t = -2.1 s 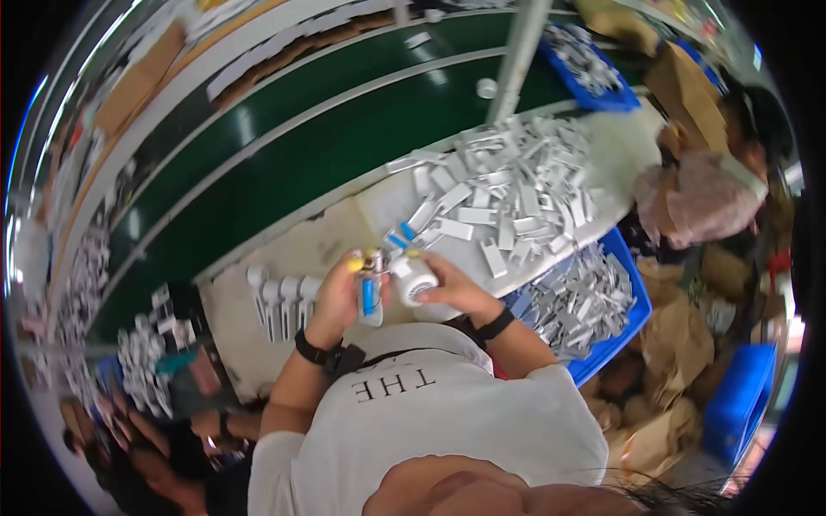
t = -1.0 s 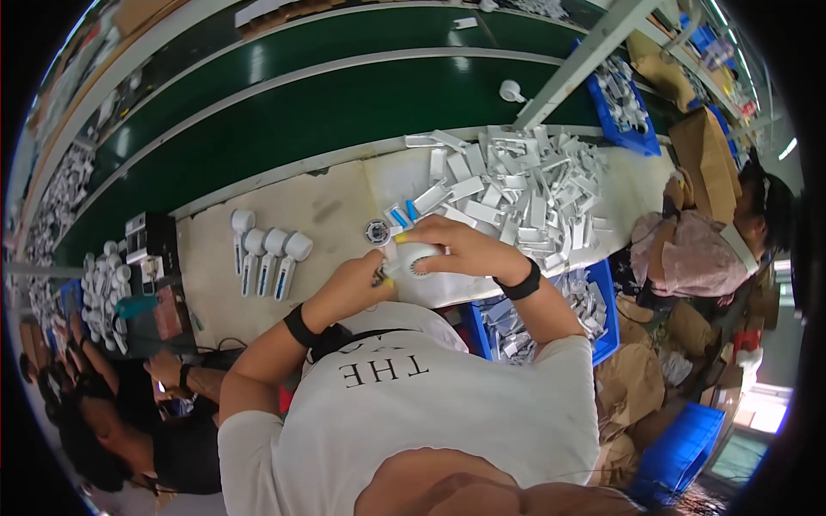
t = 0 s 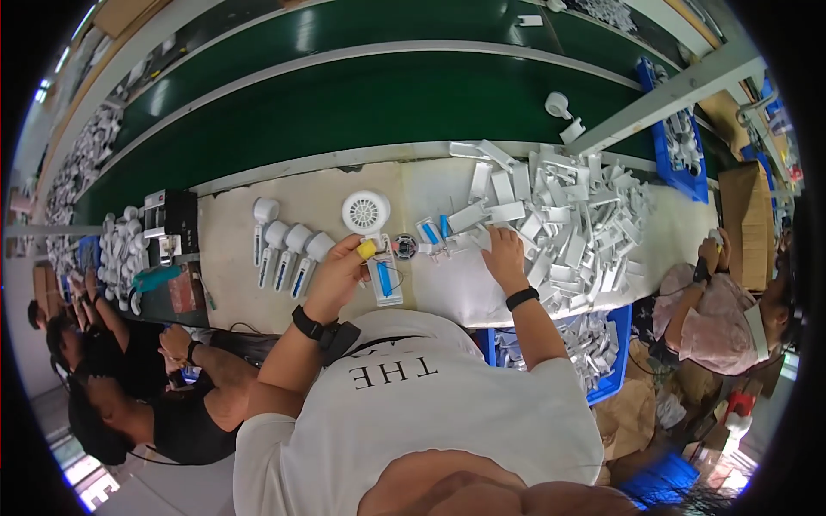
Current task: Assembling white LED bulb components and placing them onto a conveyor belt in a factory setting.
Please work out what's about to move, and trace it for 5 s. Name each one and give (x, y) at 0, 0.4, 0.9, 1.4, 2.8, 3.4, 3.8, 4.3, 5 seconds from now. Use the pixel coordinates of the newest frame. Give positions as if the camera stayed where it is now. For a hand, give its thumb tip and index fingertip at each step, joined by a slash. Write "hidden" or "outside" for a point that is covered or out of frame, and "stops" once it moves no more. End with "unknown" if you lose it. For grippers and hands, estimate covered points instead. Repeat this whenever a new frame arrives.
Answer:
white handheld fan: (373, 240) (368, 237) (363, 248) (349, 237) hidden (326, 267) stops
white handheld fan: (561, 111) (561, 111) (561, 111) (561, 111) (486, 84) (420, 294) (408, 327) (388, 325) (390, 341)
white plastic handle cover: (488, 240) (417, 265) (390, 273) (386, 267) hidden hidden hidden hidden hidden
left hand: (366, 247)/(378, 240) (364, 247)/(374, 236) (364, 258)/(374, 246) (352, 253)/(364, 236) (344, 228)/(345, 228) (379, 244)/(392, 247) (403, 298)/(417, 292) (389, 305)/(394, 299) (388, 307)/(392, 306)
right hand: (486, 253)/(491, 227) (420, 277)/(427, 242) (389, 286)/(394, 255) (400, 284)/(403, 282) (472, 84)/(464, 83) (404, 292)/(391, 269) (453, 273)/(420, 243) (426, 294)/(446, 248) (439, 311)/(435, 249)

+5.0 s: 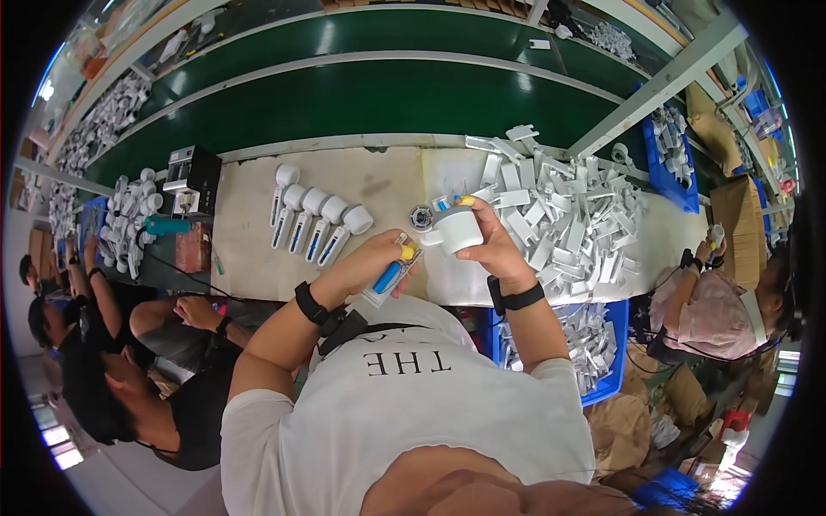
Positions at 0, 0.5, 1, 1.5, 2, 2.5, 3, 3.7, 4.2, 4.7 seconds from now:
white handheld fan: (425, 246) (430, 246) (428, 234) (425, 230) (419, 227) (414, 226) (413, 228) (416, 232) stops
left hand: (411, 250)/(413, 253) (413, 256)/(412, 254) (410, 249)/(409, 243) (408, 237)/(409, 236) (403, 239)/(403, 235) (400, 234)/(401, 235) (391, 225)/(400, 236) (399, 242)/(404, 239) (403, 249)/(399, 242) (402, 259)/(397, 244)
right hand: (459, 255)/(459, 199) (455, 268)/(457, 208) (453, 250)/(458, 197) (452, 241)/(458, 187) (443, 244)/(446, 188) (438, 231)/(441, 185) (440, 230)/(442, 186) (442, 237)/(444, 192) (436, 245)/(442, 194) (435, 250)/(430, 197)

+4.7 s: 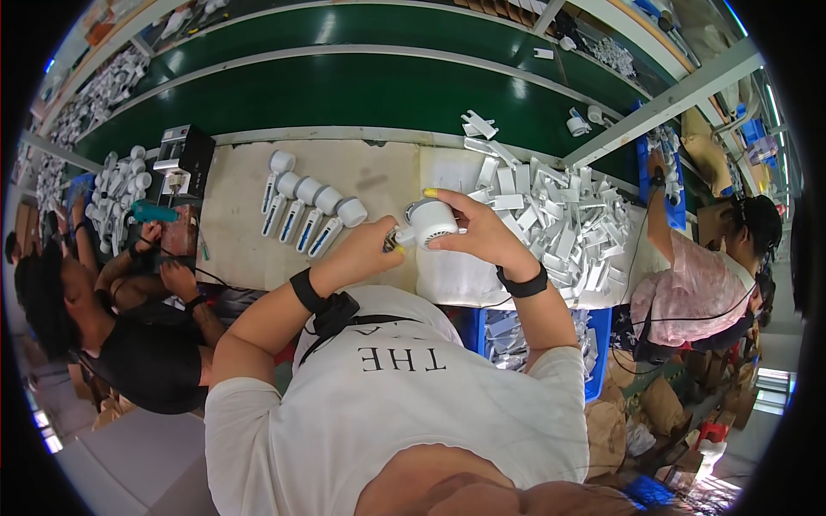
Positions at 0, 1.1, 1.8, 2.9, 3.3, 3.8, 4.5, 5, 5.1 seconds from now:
white handheld fan: (414, 231) (394, 212) (389, 196) (376, 197) (361, 196) (368, 194) (362, 170) (375, 173) (375, 178)
white plastic handle cover: hidden hidden hidden (447, 233) (392, 210) (394, 204) (392, 196) (392, 208) (393, 211)
left hand: (399, 254)/(394, 239) (388, 212)/(400, 210) (389, 203)/(398, 191) (372, 205)/(381, 195) (358, 201)/(370, 190) (373, 203)/(375, 185) (364, 175)/(371, 159) (373, 176)/(383, 174) (376, 181)/(386, 181)
right hand: (434, 247)/(433, 195) (436, 187)/(438, 169) (412, 224)/(424, 215) (454, 254)/(470, 228) (405, 232)/(404, 197) (403, 220)/(405, 187) (406, 210)/(399, 212) (390, 232)/(405, 225) (387, 237)/(404, 227)

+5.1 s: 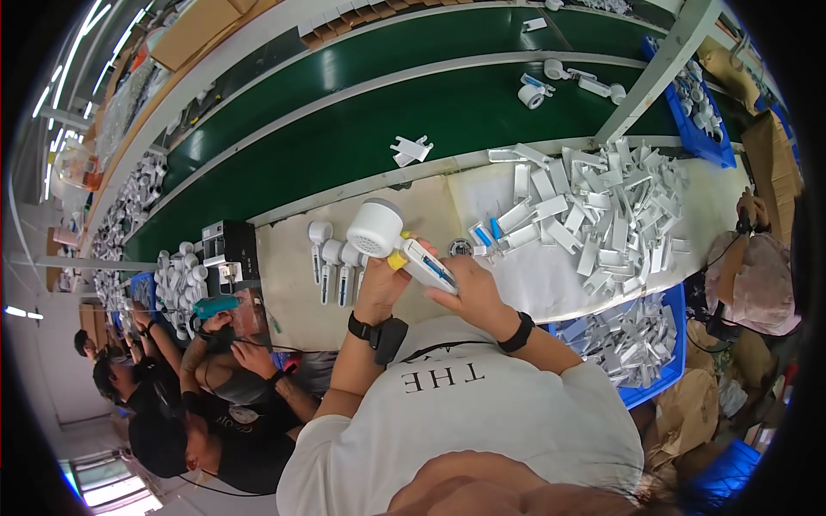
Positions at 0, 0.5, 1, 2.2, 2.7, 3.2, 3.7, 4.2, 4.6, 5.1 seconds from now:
white handheld fan: (398, 245) (403, 259) (406, 264) (408, 277) (377, 263) (344, 268) stops
white handheld fan: (534, 92) (534, 92) (534, 92) (534, 92) (534, 92) (534, 92) (534, 92) (411, 81) (324, 248) (346, 373)
white plastic handle cover: (412, 148) (412, 148) (412, 148) (412, 148) (412, 148) (344, 158) (428, 226) stops
white plastic handle cover: (404, 157) (404, 157) (404, 157) (404, 157) (404, 157) (339, 163) (434, 230) stops
left hand: (400, 245)/(412, 239) (415, 268)/(418, 244) (413, 271)/(417, 252) (413, 286)/(406, 280) (383, 276)/(375, 269) (357, 289)/(339, 277) (379, 269)/(366, 254) (398, 269)/(395, 252) (344, 225)/(377, 211) (402, 270)/(410, 257)
right hand: (428, 293)/(444, 276) (442, 272)/(447, 263) (449, 283)/(449, 275) (469, 305)/(471, 292) (457, 268)/(457, 261) (362, 185)/(363, 165) (436, 190)/(427, 170) (449, 124)/(451, 101) (431, 234)/(404, 178) (465, 248)/(452, 219)

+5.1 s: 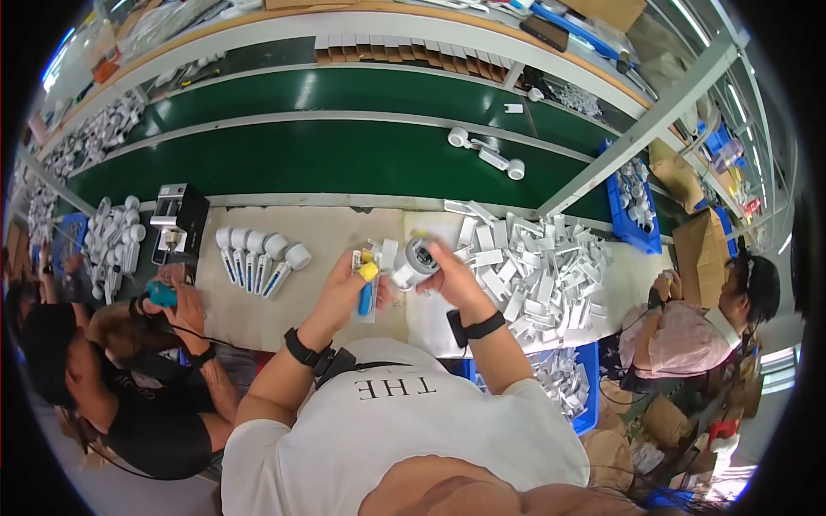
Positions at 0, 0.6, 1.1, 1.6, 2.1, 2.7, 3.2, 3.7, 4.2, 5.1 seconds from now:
white handheld fan: (392, 272) (425, 293) (422, 295) (409, 304) (330, 291) (300, 293) (319, 282) (307, 287) (338, 265) (334, 249)
white plastic handle cover: (374, 250) (374, 250) (374, 250) (374, 250) (374, 250) (374, 250) (374, 250) (384, 248) (363, 271) (365, 262)
left hand: (370, 264)/(377, 257) (395, 295)/(402, 293) (395, 308)/(392, 291) (400, 328)/(395, 310) (325, 294)/(340, 291) (302, 298)/(306, 281) (315, 290)/(320, 280) (302, 293)/(309, 285) (334, 274)/(341, 264) (333, 249)/(333, 237)
right hand: (426, 261)/(416, 237) (438, 310)/(456, 264) (437, 312)/(447, 268) (421, 307)/(409, 275) (408, 254)/(402, 248) (400, 246)/(396, 246) (398, 255)/(391, 244) (400, 212)/(393, 215) (362, 287)/(360, 251) (376, 280)/(367, 275)

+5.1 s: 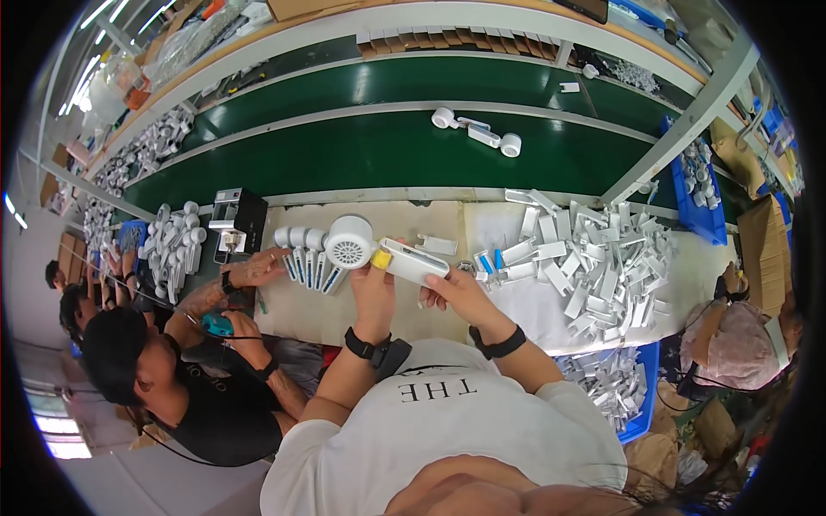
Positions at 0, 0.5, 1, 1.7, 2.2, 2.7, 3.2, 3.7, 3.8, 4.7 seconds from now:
white handheld fan: (381, 253) (403, 229) (374, 285) (364, 285) (363, 290) hidden hidden hidden hidden (359, 290)
white handheld fan: (496, 139) (496, 139) (476, 135) (390, 209) (365, 177) stops
white handheld fan: (453, 121) (453, 121) (453, 121) (453, 121) (409, 99) (411, 117) (503, 234) (569, 348) (595, 347) (467, 355)
white plastic handle cover: (416, 263) (432, 251) hidden hidden hidden hidden hidden hidden hidden hidden
left hand: (381, 252)/(382, 240) (404, 231)/(410, 219) (374, 294)/(367, 289) (361, 293)/(353, 289) (362, 300)/(351, 288) (395, 241)/(405, 242) (409, 236)/(424, 239) (433, 273)/(440, 279) (440, 281)/(442, 283) (453, 310)/(457, 309)
right hand: (426, 281)/(419, 275) (431, 276)/(449, 275) (475, 157)/(479, 143) (412, 235)/(402, 240) (417, 140)/(417, 128) (432, 170)/(431, 179) (426, 278)/(430, 267) (461, 296)/(454, 265) (471, 293)/(490, 259) (499, 325)/(513, 279)

